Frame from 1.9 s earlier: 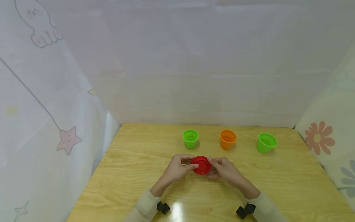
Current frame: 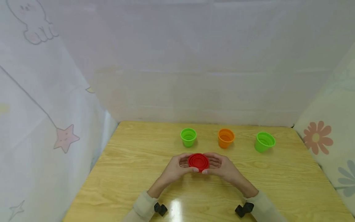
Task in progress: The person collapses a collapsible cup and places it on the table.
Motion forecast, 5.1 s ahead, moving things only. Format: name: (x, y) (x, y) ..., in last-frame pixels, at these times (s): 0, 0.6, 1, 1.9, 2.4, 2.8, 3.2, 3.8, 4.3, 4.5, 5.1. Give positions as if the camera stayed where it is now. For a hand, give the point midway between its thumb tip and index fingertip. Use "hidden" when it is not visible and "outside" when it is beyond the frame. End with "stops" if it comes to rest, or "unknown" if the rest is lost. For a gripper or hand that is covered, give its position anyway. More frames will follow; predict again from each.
red collapsible cup: (198, 162) (196, 163) (195, 166) (191, 165) (181, 161) (174, 160) (167, 155) (158, 149) (154, 146) (153, 145) (155, 142)
left hand: (193, 162) (191, 163) (185, 163) (181, 162) (171, 158) (164, 156) (157, 151) (149, 146) (144, 143) (144, 142) (144, 140)
right hand: (198, 162) (198, 160) (197, 162) (194, 162) (182, 159) (176, 157) (169, 153) (160, 148) (155, 144) (155, 142) (156, 140)

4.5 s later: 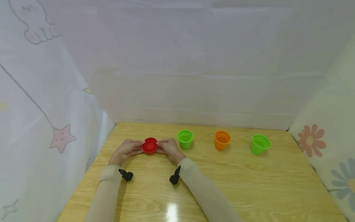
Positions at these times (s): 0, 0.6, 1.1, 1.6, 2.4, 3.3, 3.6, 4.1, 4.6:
left hand: (141, 143) (141, 141) (141, 141) (142, 142) (149, 134) (173, 138) (175, 138) stops
right hand: (152, 143) (153, 141) (153, 141) (155, 141) (158, 133) (185, 137) (185, 139) stops

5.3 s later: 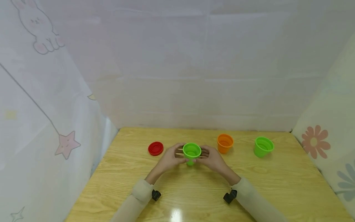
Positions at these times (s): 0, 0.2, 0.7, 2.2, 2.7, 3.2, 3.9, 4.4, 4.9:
green collapsible cup: (191, 153) (192, 157) (192, 164) (196, 170) (193, 170) (193, 166) (195, 168) stops
left hand: (184, 152) (185, 156) (186, 161) (186, 162) (185, 162) (184, 162) (187, 163) stops
right hand: (189, 154) (191, 159) (192, 164) (194, 166) (194, 168) (194, 161) (195, 163) stops

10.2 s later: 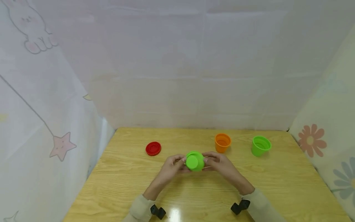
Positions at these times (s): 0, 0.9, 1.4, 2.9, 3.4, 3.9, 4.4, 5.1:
green collapsible cup: (195, 162) (195, 172) (194, 174) (195, 169) (195, 172) (194, 173) (194, 171) (194, 169)
left hand: (184, 160) (187, 164) (188, 167) (187, 164) (188, 165) (187, 166) (187, 164) (185, 163)
right hand: (198, 157) (195, 163) stops

